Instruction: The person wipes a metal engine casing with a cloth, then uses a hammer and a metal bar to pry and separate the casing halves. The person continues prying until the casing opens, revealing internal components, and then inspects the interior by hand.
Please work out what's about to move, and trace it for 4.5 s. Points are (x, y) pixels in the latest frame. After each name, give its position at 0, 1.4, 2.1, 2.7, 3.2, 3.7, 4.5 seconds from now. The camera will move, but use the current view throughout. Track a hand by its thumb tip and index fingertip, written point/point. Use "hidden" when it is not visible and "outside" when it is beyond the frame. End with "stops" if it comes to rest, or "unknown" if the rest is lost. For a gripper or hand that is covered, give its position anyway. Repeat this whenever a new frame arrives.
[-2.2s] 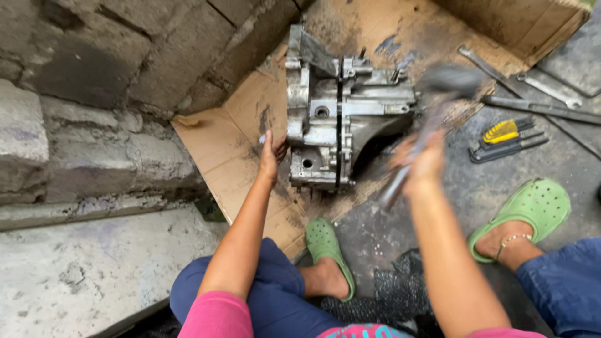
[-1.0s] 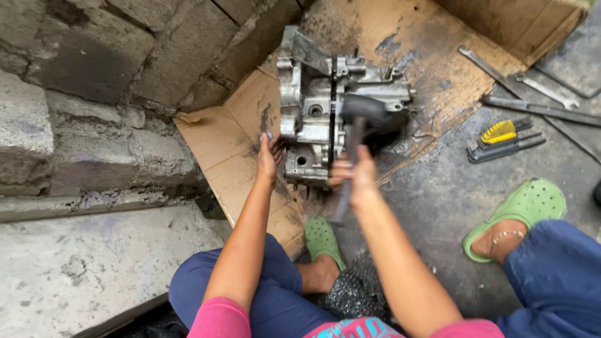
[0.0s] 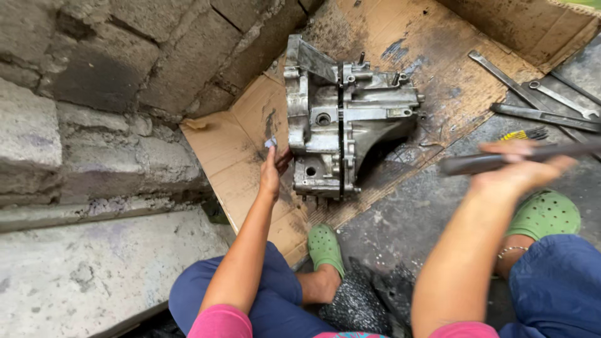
black rubber mallet: (563, 150) (579, 130) (588, 137) (589, 122) (393, 139) (482, 122) (480, 128)
left hand: (272, 141)/(293, 142) (274, 142)/(298, 142) (276, 144)/(301, 139) (281, 141)/(302, 139) (277, 143)/(300, 139) (276, 162)/(281, 156) (280, 161)/(280, 148)
right hand: (577, 158)/(523, 143) (595, 126)/(534, 127) (600, 141)/(532, 136) (597, 119)/(529, 129) (385, 137)/(363, 168) (441, 140)/(479, 140) (414, 175)/(411, 186)

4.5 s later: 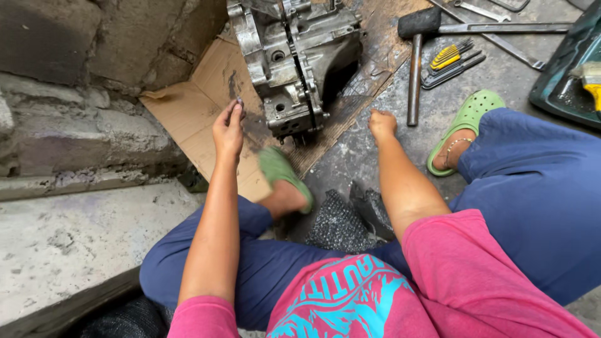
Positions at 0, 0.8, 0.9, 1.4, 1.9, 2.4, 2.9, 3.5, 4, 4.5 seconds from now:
metal engine casing: (297, 53) (296, 56) (294, 57) (292, 54) (300, 61) (305, 65) (308, 62) (306, 58) (303, 66) (265, 81)
left hand: (240, 94)/(238, 86) (274, 55)/(249, 61) (275, 59)/(251, 66) (270, 48)/(232, 48) (274, 37)/(253, 54) (299, 11)/(271, 20) (289, 16)/(266, 26) (282, 29)/(261, 39) (291, 15)/(267, 19) (219, 59)/(204, 55)
right hand: (366, 96)/(365, 109) outside outside outside (338, 19)/(344, 15) (389, 35)/(398, 33) (478, 32)/(493, 23) (471, 25)/(479, 12) unknown

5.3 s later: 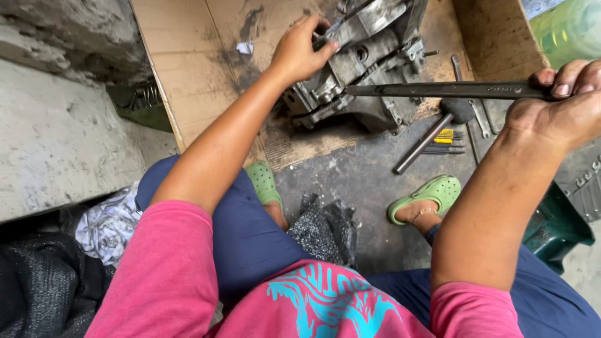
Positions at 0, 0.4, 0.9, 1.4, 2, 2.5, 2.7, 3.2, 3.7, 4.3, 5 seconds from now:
long flat metal pry bar: (493, 90) (504, 76) (489, 61) (483, 142) (475, 166) (465, 150) (458, 150) (456, 155) (461, 152) (500, 138) (486, 130)
left hand: (334, 45)/(324, 27) (337, 53)/(327, 28) (330, 51)/(317, 25) (339, 45)/(326, 14) (367, 41)/(348, 2) (370, 39)/(353, 0) (369, 43)/(358, 4) (364, 49)/(360, 6) (357, 49)/(356, 3) (349, 48)/(347, 3) (354, 52)/(360, 8)
right hand: outside/(595, 93) outside outside/(575, 41) (588, 152)/(544, 159) (543, 184)/(503, 192) (552, 183)/(513, 194) (557, 190)/(518, 200) (550, 192)/(517, 206) (541, 189)/(509, 201) (563, 172)/(522, 180) (563, 185)/(529, 192)

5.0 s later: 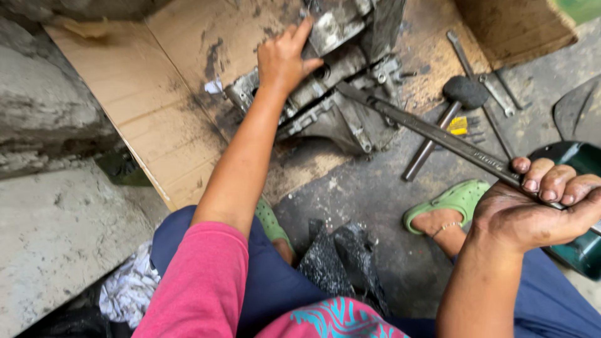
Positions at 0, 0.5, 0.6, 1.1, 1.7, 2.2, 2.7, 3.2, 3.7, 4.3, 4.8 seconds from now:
metal engine casing: (331, 80) (325, 83) (327, 72) (326, 71) (328, 80) (328, 88) (324, 83) (323, 76) (322, 66) (310, 65) (308, 66)
long flat metal pry bar: (474, 155) (460, 161) (466, 152) (470, 159) (470, 164) (484, 151) (564, 175) (560, 218) (563, 205) (554, 227) (558, 221)
left hand: (319, 64)/(310, 17) (321, 58)/(311, 16) (317, 60)/(307, 11) (316, 58)/(305, 8) (324, 62)/(310, 13) (329, 64)/(311, 41) (313, 58)/(298, 15) (293, 51)/(284, 1) (285, 38)/outside (276, 37)/outside (270, 37)/outside
right hand: outside/(558, 203) (587, 188)/(538, 203) (591, 183)/(543, 197) (590, 176)/(542, 194) outside/(551, 202) outside/(593, 195) outside outside/(568, 226) outside/(567, 210) outside outside/(583, 246)

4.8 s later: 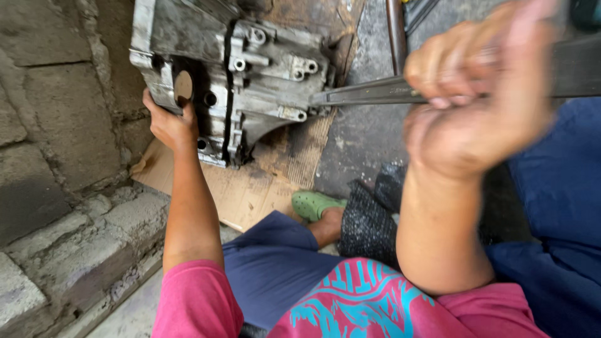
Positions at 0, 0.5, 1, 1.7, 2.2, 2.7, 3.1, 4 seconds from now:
metal engine casing: (227, 80) (234, 84) (241, 85) (240, 85) (241, 89) (239, 89) (239, 90) (234, 88)
long flat metal pry bar: (441, 86) (408, 99) (393, 90) (356, 80) (433, 20) (415, 27) (400, 34) (367, 35)
left hand: (182, 98)/(145, 86) (187, 97)/(150, 83) (205, 98)/(161, 83) (225, 88)/(177, 78) (232, 84)/(187, 76) (233, 84)/(187, 75) (229, 84)/(184, 75) (171, 99)/(166, 95)
right hand: (599, 17)/(505, 95) (536, 72)/(485, 122) (472, 87)/(463, 119) (412, 96)/(442, 109) outside unknown

